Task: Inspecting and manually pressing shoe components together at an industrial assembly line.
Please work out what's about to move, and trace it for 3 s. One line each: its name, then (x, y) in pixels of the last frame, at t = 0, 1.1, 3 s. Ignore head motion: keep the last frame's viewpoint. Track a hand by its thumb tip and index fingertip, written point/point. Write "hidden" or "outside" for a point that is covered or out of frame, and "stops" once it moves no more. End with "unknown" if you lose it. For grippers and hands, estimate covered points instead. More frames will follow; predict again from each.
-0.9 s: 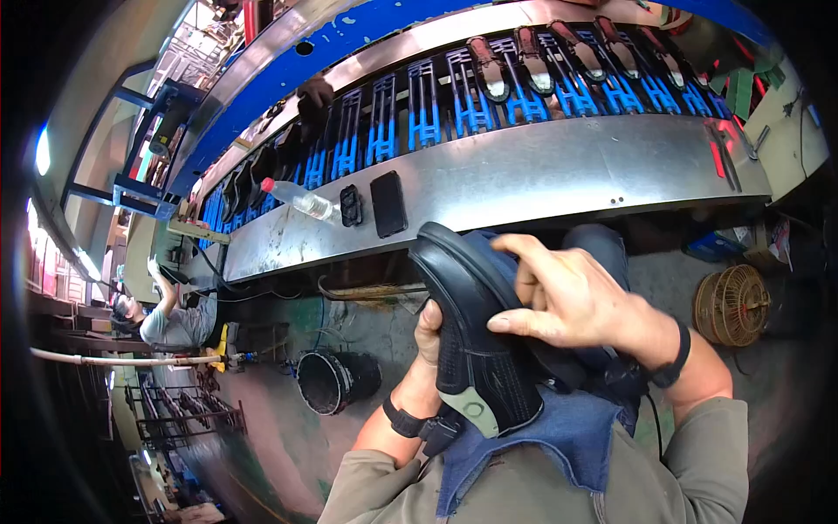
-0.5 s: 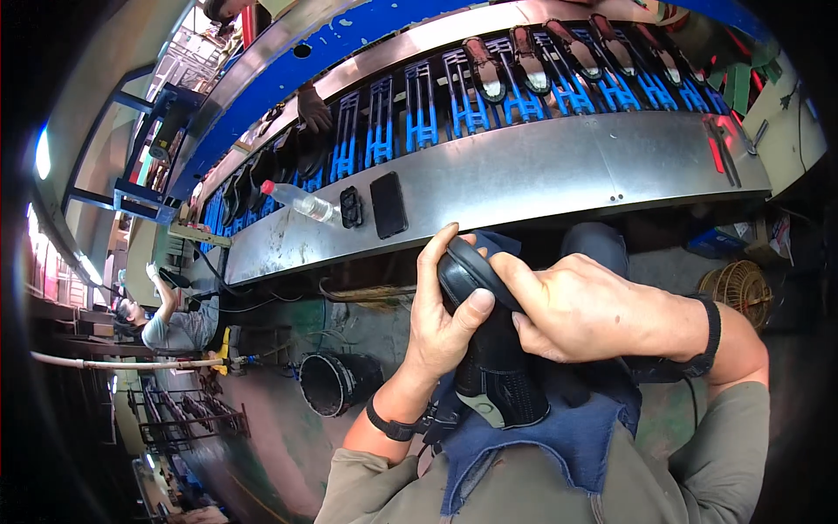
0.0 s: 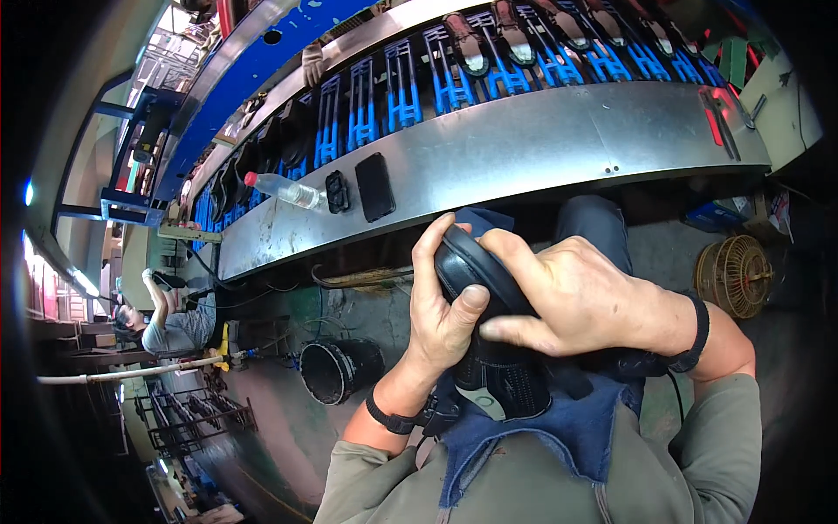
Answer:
black shoe with grey-green heel patch: (492, 327) (502, 321) (535, 219)
left hand: (487, 294)/(444, 213) (451, 249)/(488, 234) (527, 223)/(521, 210)
right hand: (506, 311)/(491, 242) (566, 366)/(539, 321) (543, 228)/(558, 200)

